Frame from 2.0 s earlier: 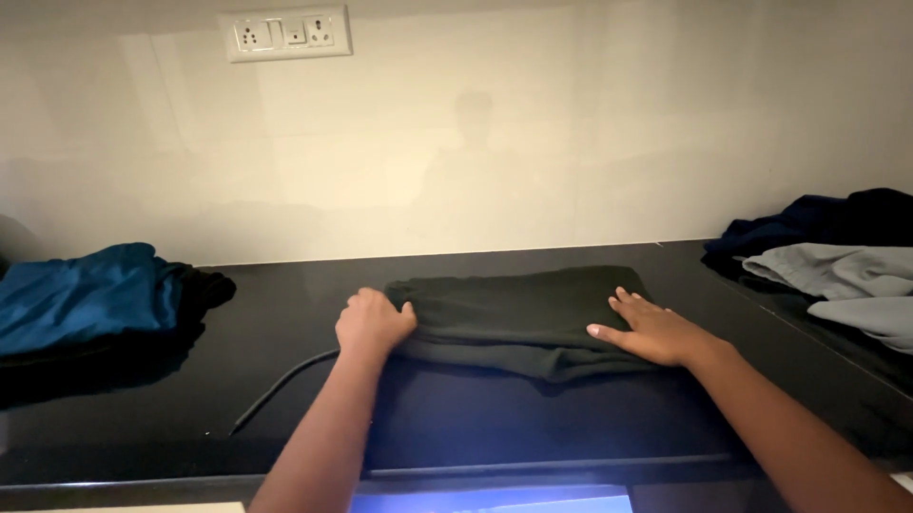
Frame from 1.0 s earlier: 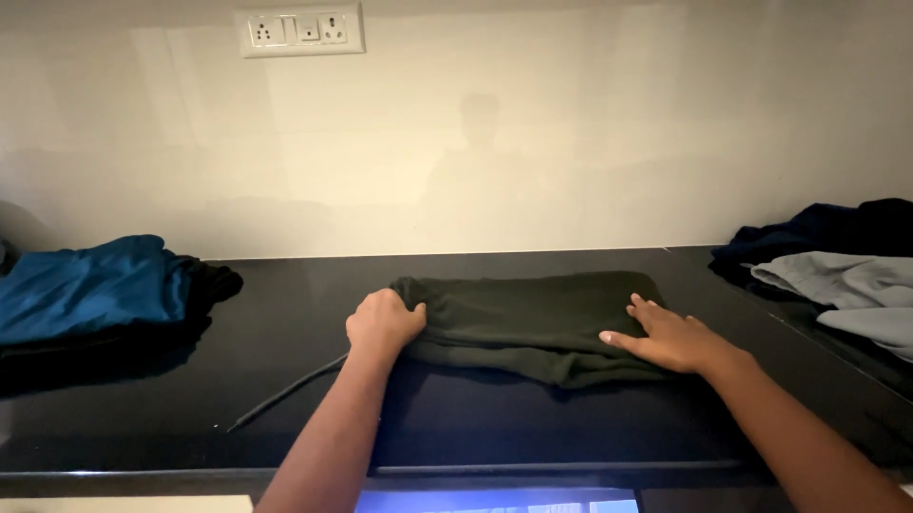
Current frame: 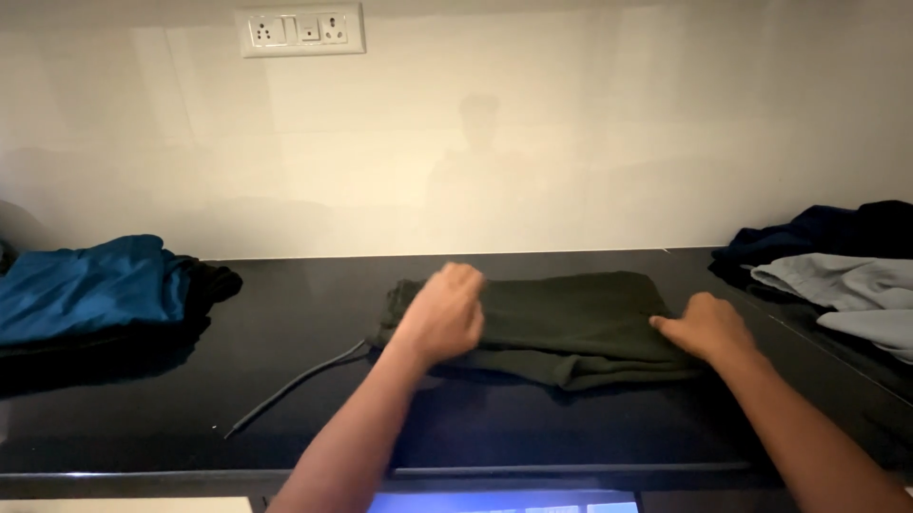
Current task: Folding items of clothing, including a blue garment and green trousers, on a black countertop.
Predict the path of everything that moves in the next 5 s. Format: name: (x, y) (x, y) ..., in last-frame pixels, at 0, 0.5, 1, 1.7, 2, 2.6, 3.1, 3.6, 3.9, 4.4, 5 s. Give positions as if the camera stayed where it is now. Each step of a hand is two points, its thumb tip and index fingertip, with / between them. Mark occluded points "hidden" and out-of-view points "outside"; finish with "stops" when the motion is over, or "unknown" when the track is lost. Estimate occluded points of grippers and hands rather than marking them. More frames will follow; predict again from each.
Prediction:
dark green trousers: (535, 326) (536, 329) (531, 329) (525, 334) (537, 340) (554, 342) (567, 347) stops
left hand: (476, 304)/(475, 292) (492, 339)/(484, 339) (456, 335)/(440, 326) (447, 330)/(471, 316) (468, 328)/(463, 324) (509, 342)/(514, 316) (520, 334)/(520, 299) (519, 339)/(517, 314) (519, 340)/(517, 315) (513, 316)/(490, 329) (503, 323)/(476, 314)
right hand: (654, 323)/(690, 326) (659, 319)/(681, 323) (608, 328)/(656, 339) (593, 320)/(644, 344) (595, 324)/(623, 321) (583, 340)/(607, 312) (589, 338)/(589, 310) (585, 352)/(584, 315) (586, 350)/(585, 314) (596, 339)/(605, 305) (574, 312)/(599, 314)

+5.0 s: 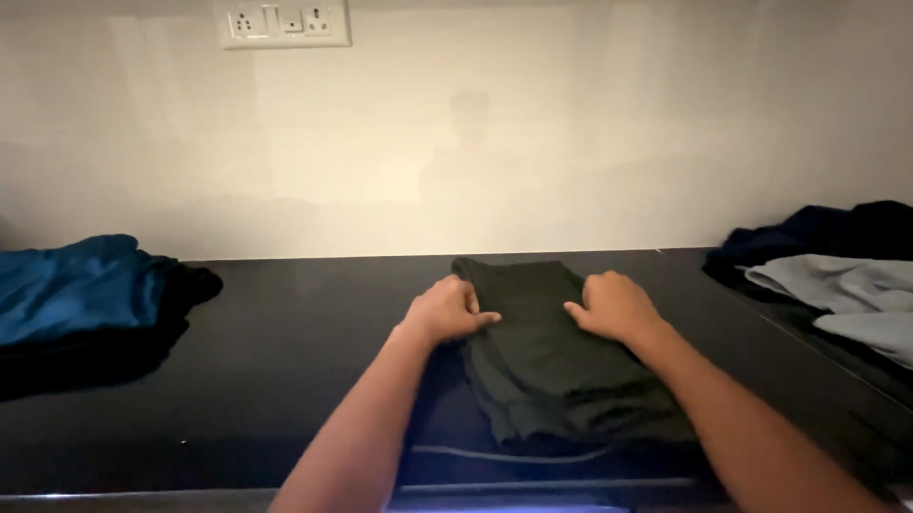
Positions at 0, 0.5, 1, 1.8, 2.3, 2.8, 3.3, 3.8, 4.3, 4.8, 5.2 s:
dark green trousers: (556, 351) (559, 352) (564, 361) (549, 335) (559, 357) (570, 379) (556, 376) (549, 356) (529, 323) (542, 339) (550, 333)
left hand: (495, 322)/(468, 313) (492, 315)/(467, 301) (489, 302)/(464, 302) (482, 282)/(484, 257) (471, 277)/(482, 287) (482, 268)/(462, 284) (476, 284)/(476, 271) (489, 270)/(480, 247) (488, 249)/(483, 231) (487, 333)/(506, 299) (495, 362)/(514, 316)
right hand: (568, 309)/(593, 310) (575, 311)/(613, 297) (581, 304)/(587, 302) (582, 277)/(573, 262) (593, 287)/(585, 287) (573, 307)/(577, 310) (506, 349)/(519, 309) (524, 345)/(530, 310) (511, 387)/(524, 325) (515, 337)/(520, 319) (556, 322)/(556, 302)

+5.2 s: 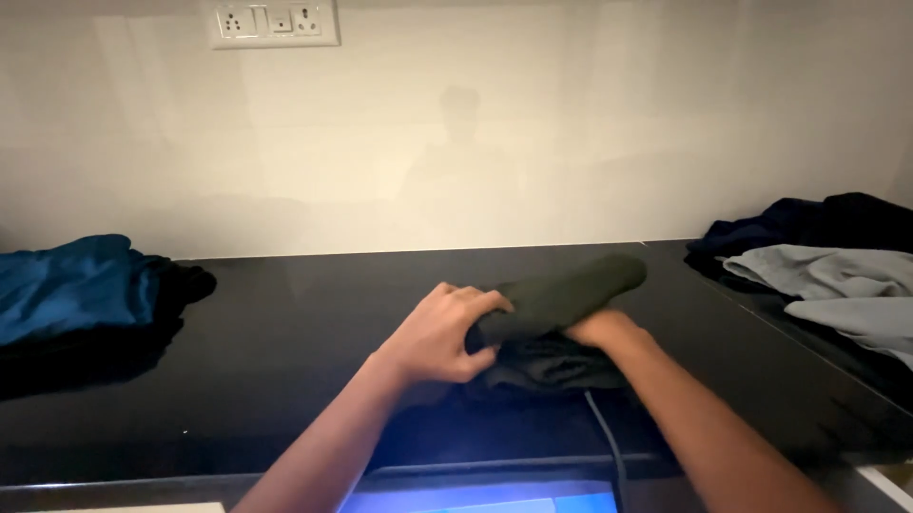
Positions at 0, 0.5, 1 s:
left hand: (487, 356)/(506, 310) (509, 378)/(499, 330) (493, 354)/(495, 317)
right hand: (548, 318)/(548, 298) (585, 331)/(559, 300) (582, 333)/(567, 313)

